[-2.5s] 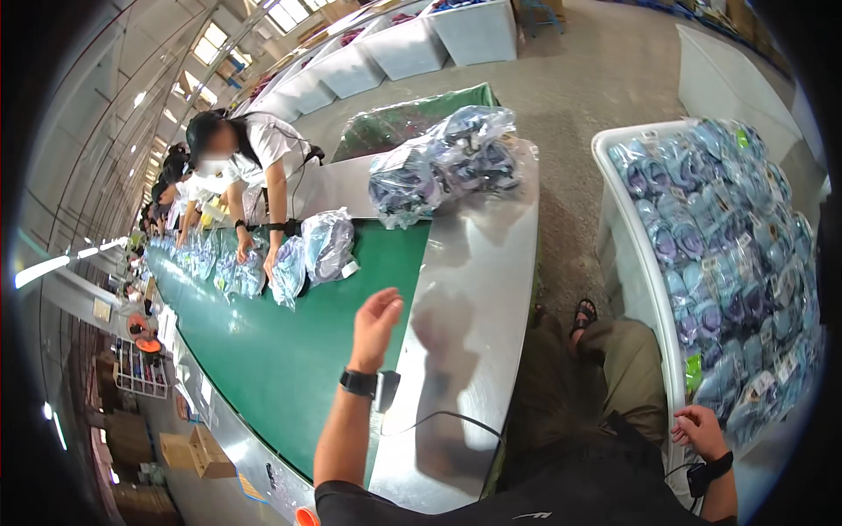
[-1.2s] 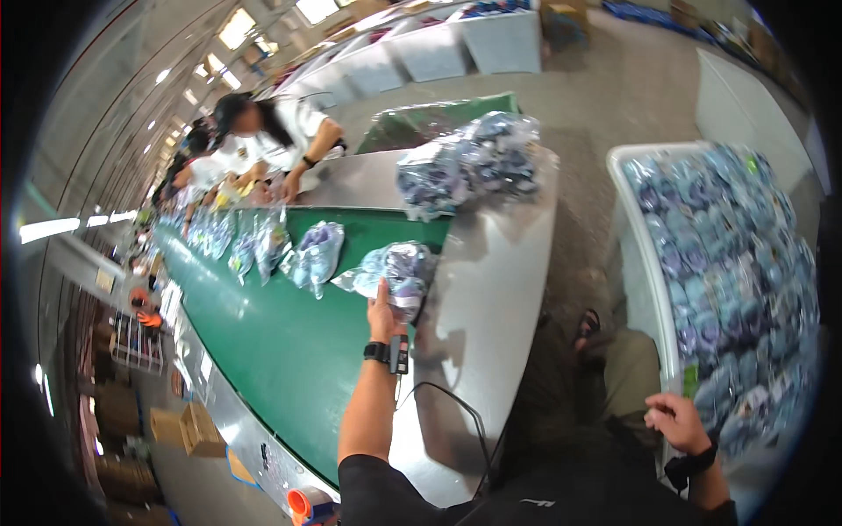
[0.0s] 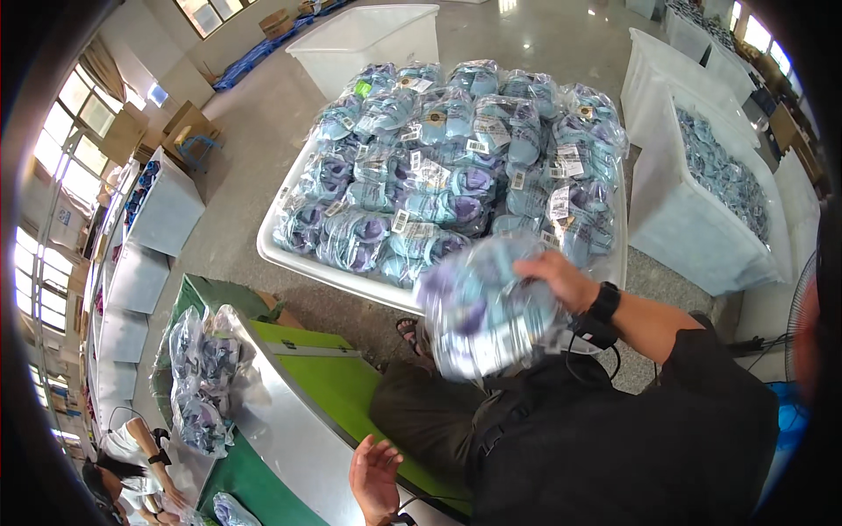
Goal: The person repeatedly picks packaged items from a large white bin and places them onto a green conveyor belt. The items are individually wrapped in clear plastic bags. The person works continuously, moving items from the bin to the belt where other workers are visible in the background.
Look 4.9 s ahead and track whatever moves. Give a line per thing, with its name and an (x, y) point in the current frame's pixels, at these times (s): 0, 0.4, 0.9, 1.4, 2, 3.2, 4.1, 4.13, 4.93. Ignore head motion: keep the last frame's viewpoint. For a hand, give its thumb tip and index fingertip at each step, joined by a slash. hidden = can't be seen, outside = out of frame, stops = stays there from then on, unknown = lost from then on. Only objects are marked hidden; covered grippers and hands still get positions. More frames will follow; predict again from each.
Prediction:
bagged pair of light blue clogs: (489, 309) (508, 197) stops
bagged pair of light blue clogs: (234, 510) (234, 510) (234, 510) (240, 513) (250, 497) (314, 476) (413, 409) (407, 390) (421, 173)
left hand: (358, 457)/(370, 438) (343, 474)/(353, 453) (318, 497)/(319, 483) (256, 510)/(246, 515) (275, 511)/(267, 509) (318, 508)/(303, 499) (358, 481)/(348, 468) (356, 484)/(348, 471) (358, 495)/(352, 485)
right hand: (517, 268)/(504, 273) (510, 280)/(503, 295) (461, 305)/(462, 318) (441, 332)/(444, 339) (440, 370)/(441, 374) (441, 416)/(439, 417) (412, 366)/(417, 369) (414, 344)/(420, 350) (416, 299)/(414, 300)

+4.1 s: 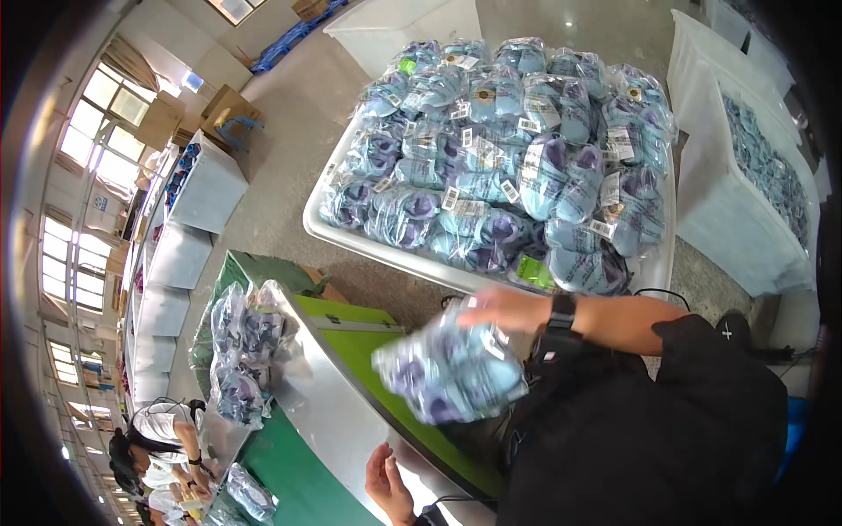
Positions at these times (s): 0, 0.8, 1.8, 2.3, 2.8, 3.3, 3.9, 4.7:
bagged pair of light blue clogs: (450, 370) (471, 150) stops
bagged pair of blue clogs with green label: (251, 493) (251, 493) (266, 482) (273, 471) (315, 484) (312, 480) (407, 456) (402, 336)
left hand: (390, 460)/(383, 447) (390, 472)/(386, 461) (265, 474)/(256, 487) (284, 467)/(266, 482) (312, 525)/(323, 507) (295, 501)/(298, 488) (355, 504)/(360, 475) (367, 464)/(376, 448)
right hand: (461, 324)/(466, 329) (464, 278)/(462, 279) (496, 263)/(502, 266) (494, 262)/(502, 266) (480, 274)/(485, 276) (471, 279)/(476, 279) (429, 338)/(431, 343) (391, 284)/(405, 299)

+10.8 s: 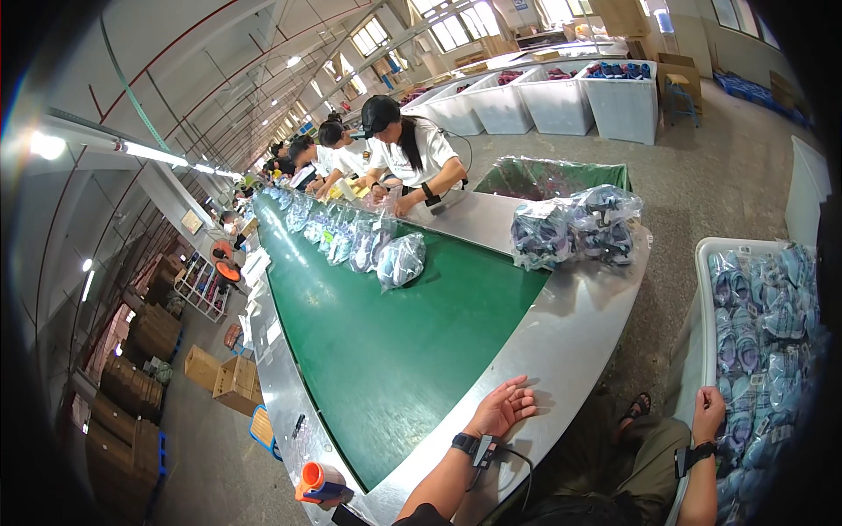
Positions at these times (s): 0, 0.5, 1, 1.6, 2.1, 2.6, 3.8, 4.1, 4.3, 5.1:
left hand: (511, 386)/(525, 378) (502, 386)/(516, 380) (507, 380)/(526, 378) (507, 379)/(525, 378) (508, 381)/(525, 378) (514, 384)/(526, 378) (509, 378)/(524, 376) (536, 394)/(539, 375) (531, 436)/(544, 401) (510, 428)/(532, 401)
right hand: (703, 392)/(703, 396) (696, 394)/(695, 394) (688, 392)/(689, 393) (688, 391)/(688, 393) (688, 392)/(689, 392) (688, 392)/(688, 393) (689, 390)/(688, 391) (684, 389)/(684, 390) (683, 391)/(683, 394) (675, 392)/(675, 395)

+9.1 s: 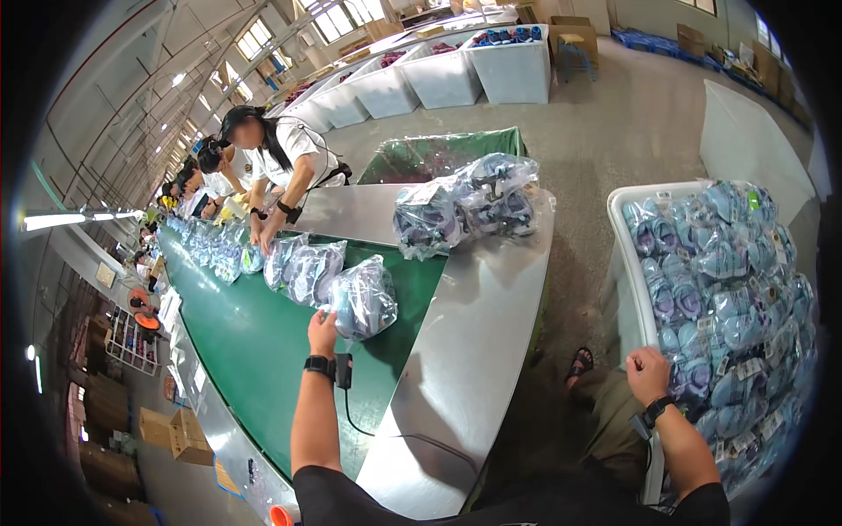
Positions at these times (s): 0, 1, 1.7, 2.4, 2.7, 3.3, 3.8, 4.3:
bagged pair of blue clogs with green label: (360, 299) (421, 376) (502, 419) (550, 422) (603, 329) (690, 187) (703, 204) (703, 204)
left hand: (334, 311)/(326, 309) (374, 396)/(366, 377) (438, 420)/(453, 392) (461, 400)/(468, 378) (449, 391)/(450, 377) (436, 395)/(437, 389) (447, 389)/(440, 392) (449, 391)/(444, 389)
right hand: (632, 359)/(635, 362) (631, 357)/(635, 359) (582, 372)/(574, 375) (560, 361)/(560, 375) (624, 293)/(617, 307) (696, 209)/(689, 213) (636, 285)/(631, 289) (601, 386)/(606, 387)

